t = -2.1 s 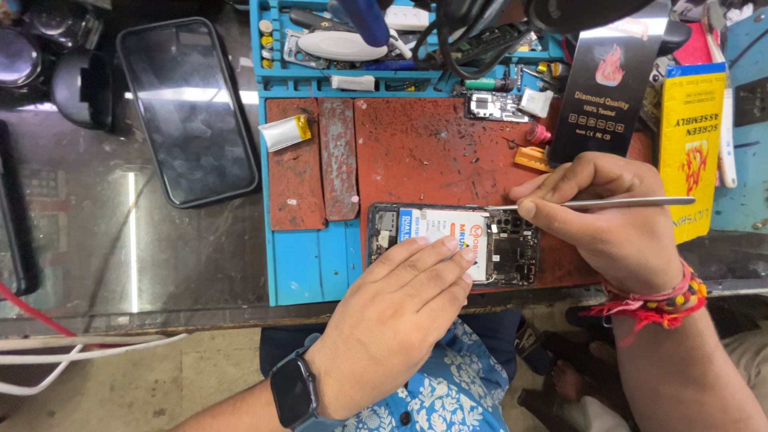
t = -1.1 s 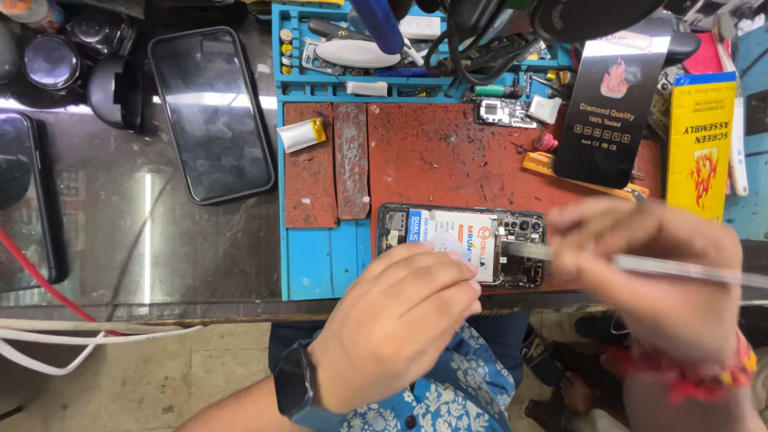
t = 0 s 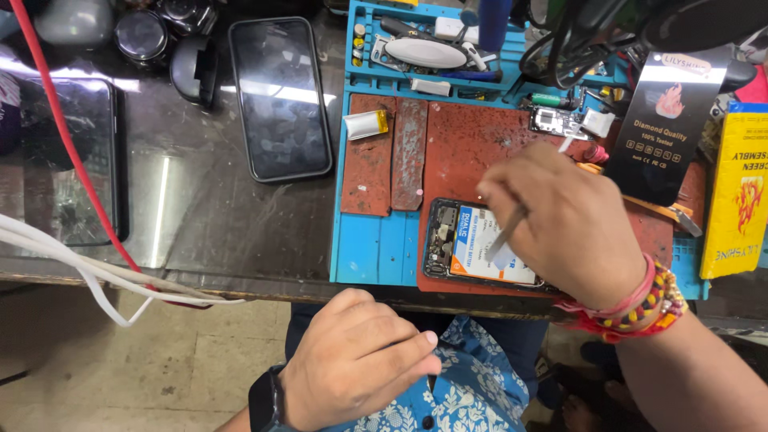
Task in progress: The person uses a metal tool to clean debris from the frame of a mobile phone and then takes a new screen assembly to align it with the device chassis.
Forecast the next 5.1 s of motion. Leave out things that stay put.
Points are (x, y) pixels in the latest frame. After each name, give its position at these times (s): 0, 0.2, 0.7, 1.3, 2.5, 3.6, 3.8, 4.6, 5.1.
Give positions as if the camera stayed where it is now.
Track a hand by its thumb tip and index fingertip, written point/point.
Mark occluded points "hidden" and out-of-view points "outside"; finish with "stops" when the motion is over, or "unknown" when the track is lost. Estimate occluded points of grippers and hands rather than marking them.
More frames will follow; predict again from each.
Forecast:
metal tweezers: (529, 200) (686, 309) (514, 325) (511, 319) (509, 340) (518, 327) (506, 326) (505, 324) (500, 312)
left hand: (440, 368)/(434, 342) (432, 388)/(432, 357) (433, 300)/(419, 232) (445, 293)/(411, 192) (437, 291)/(404, 190) (435, 294)/(405, 200) (433, 292)/(416, 203) (432, 291)/(406, 200) (433, 290)/(404, 198)
right hand: (490, 189)/(499, 190) (589, 241)/(568, 273) (464, 296)/(490, 300) (463, 288)/(488, 293) (460, 311)/(487, 318) (468, 306)/(492, 312) (459, 304)/(483, 308) (460, 301)/(481, 304) (457, 283)/(479, 288)

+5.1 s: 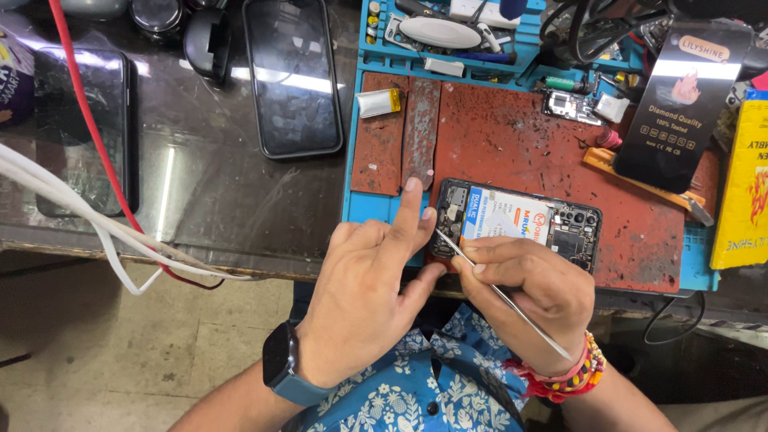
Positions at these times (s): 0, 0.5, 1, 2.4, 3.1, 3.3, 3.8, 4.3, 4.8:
opened phone chassis with battery: (516, 233) (516, 230) (517, 231) (533, 234) stops
metal tweezers: (503, 295) (577, 320) (549, 317) (641, 332) (642, 324) (643, 323) (642, 319) stops
left hand: (435, 273)/(410, 177) (435, 276)/(416, 183) (437, 278)/(419, 183) (455, 276)/(460, 246) (460, 282)/(481, 245) stops
right hand: (460, 267)/(482, 271) (514, 295)/(544, 304) (498, 292)/(523, 299) (583, 312)/(614, 317) (588, 306)/(616, 309) (585, 308)/(614, 309) (584, 306)/(614, 305) (576, 310)/(609, 309) (576, 306)/(605, 303)

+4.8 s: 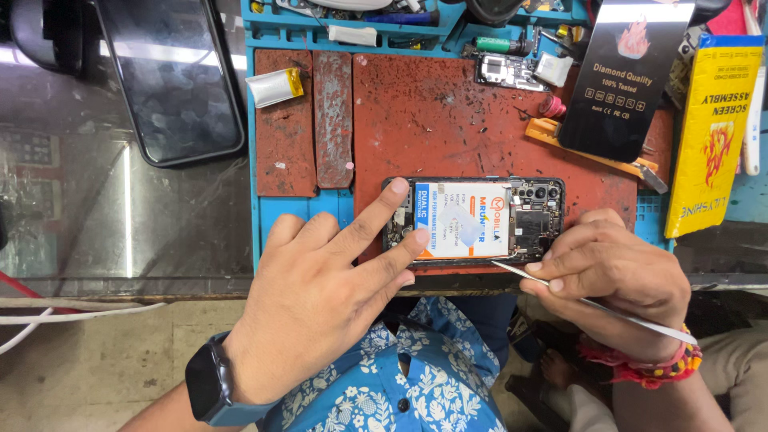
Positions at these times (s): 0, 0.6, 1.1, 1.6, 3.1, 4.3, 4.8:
metal tweezers: (593, 304) (577, 303) (581, 309) (562, 318) (534, 325) (633, 304) (628, 278)
left hand: (399, 283)/(419, 240) (405, 281)/(421, 238) (403, 287)/(418, 241) (405, 289)/(417, 242) (404, 288)/(416, 242) (448, 275)/(460, 244) (451, 273)/(461, 246)
right hand: (530, 292)/(559, 289) (505, 291)/(535, 289) (506, 292)/(535, 294) (483, 300)/(508, 302) (458, 297)/(483, 299) (569, 282)/(583, 280) (566, 274)/(582, 271)

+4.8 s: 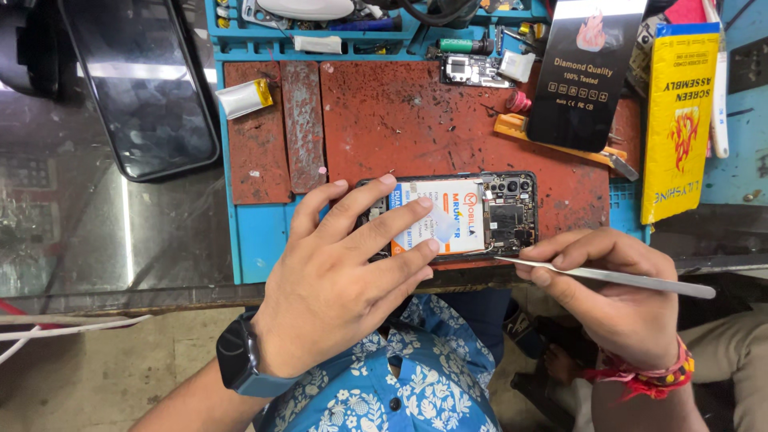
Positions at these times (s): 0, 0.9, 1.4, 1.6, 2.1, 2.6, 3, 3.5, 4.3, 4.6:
metal tweezers: (605, 275) (599, 269) (584, 276) (584, 277) (576, 279) (566, 289) (582, 286) (588, 292) (566, 295) (557, 301)
left hand: (423, 280)/(430, 252) (421, 276)/(429, 251) (419, 274)/(428, 252) (422, 273)/(430, 251) (421, 275)/(430, 253) (421, 277)/(430, 255) (424, 276)/(433, 251) (460, 281)/(480, 255) (446, 272)/(457, 259) (441, 278)/(465, 255)
right hand: (546, 274)/(560, 270) (545, 267)/(568, 272) (529, 274)/(548, 277) (528, 277)/(546, 277) (520, 277)/(540, 279) (506, 281)/(528, 284) (529, 281)/(553, 279) (534, 282)/(562, 282) (508, 275)/(532, 280) (499, 280)/(523, 284)

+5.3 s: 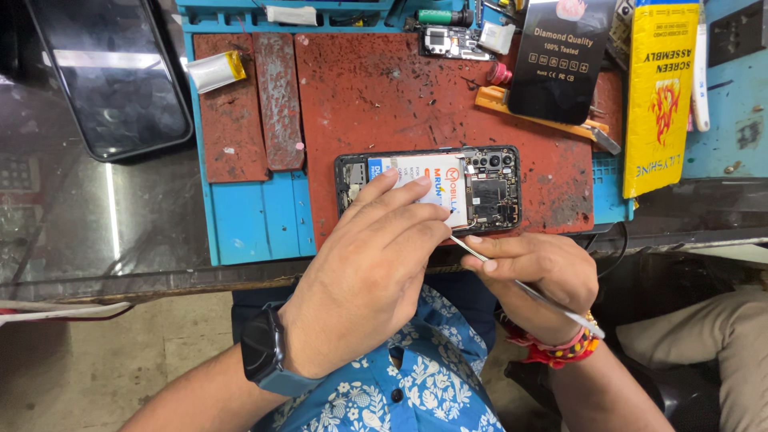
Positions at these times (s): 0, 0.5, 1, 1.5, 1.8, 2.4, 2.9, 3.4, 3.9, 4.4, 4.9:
metal tweezers: (527, 288) (560, 280) (540, 282) (605, 350) (501, 311) (521, 295) (583, 366) (622, 345) (545, 253) (567, 262) (625, 262)
left hand: (419, 259)/(443, 232) (419, 262)/(442, 235) (419, 261)/(442, 235) (422, 260)/(443, 234) (421, 261)/(445, 237) (422, 262)/(446, 235) (442, 240)/(453, 207) (455, 248)/(456, 224) (435, 295)/(426, 275) (433, 307)/(420, 296) (414, 375)/(425, 359)
right hand: (467, 265)/(492, 269) (494, 253)/(521, 261) (481, 258)/(505, 264) (523, 267)/(526, 258) (475, 248)/(478, 232) (506, 249)/(520, 251) (526, 302)/(532, 290) (570, 262)/(550, 262) (489, 232)/(520, 224) (517, 229)/(528, 227) (575, 260)/(567, 247)

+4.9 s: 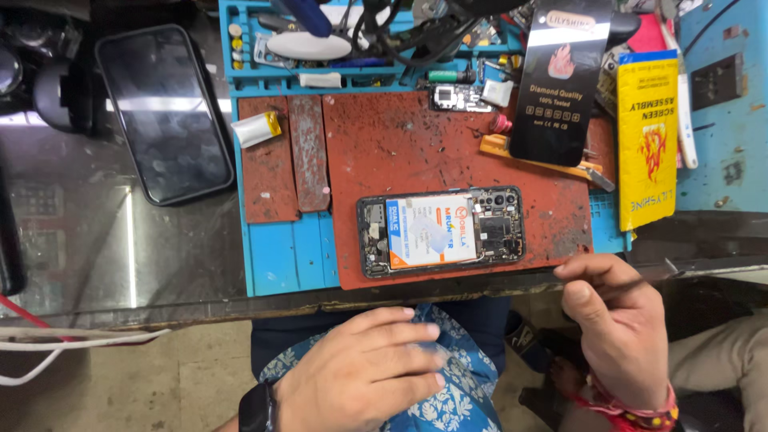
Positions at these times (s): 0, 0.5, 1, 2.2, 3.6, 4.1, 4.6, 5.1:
opened phone chassis with battery: (440, 233) (440, 233) (446, 235) (394, 247) (427, 343) (435, 366) (427, 371) (438, 373)
metal tweezers: (618, 286) (569, 201) (625, 202) (524, 222) stops
left hand: (425, 397)/(435, 382) (428, 336)/(439, 302) (445, 285)/(476, 198) (314, 244)/(428, 223) (352, 321)/(465, 321) (385, 356)/(469, 337) (410, 383)/(453, 312) (408, 374)/(463, 339)
right hand: (572, 285)/(564, 273) (565, 212)/(573, 193) (615, 214)/(629, 201) (528, 216)/(543, 191) (514, 259)/(492, 263) (470, 271)/(464, 243) (468, 264)/(475, 257) (477, 275)/(471, 262)

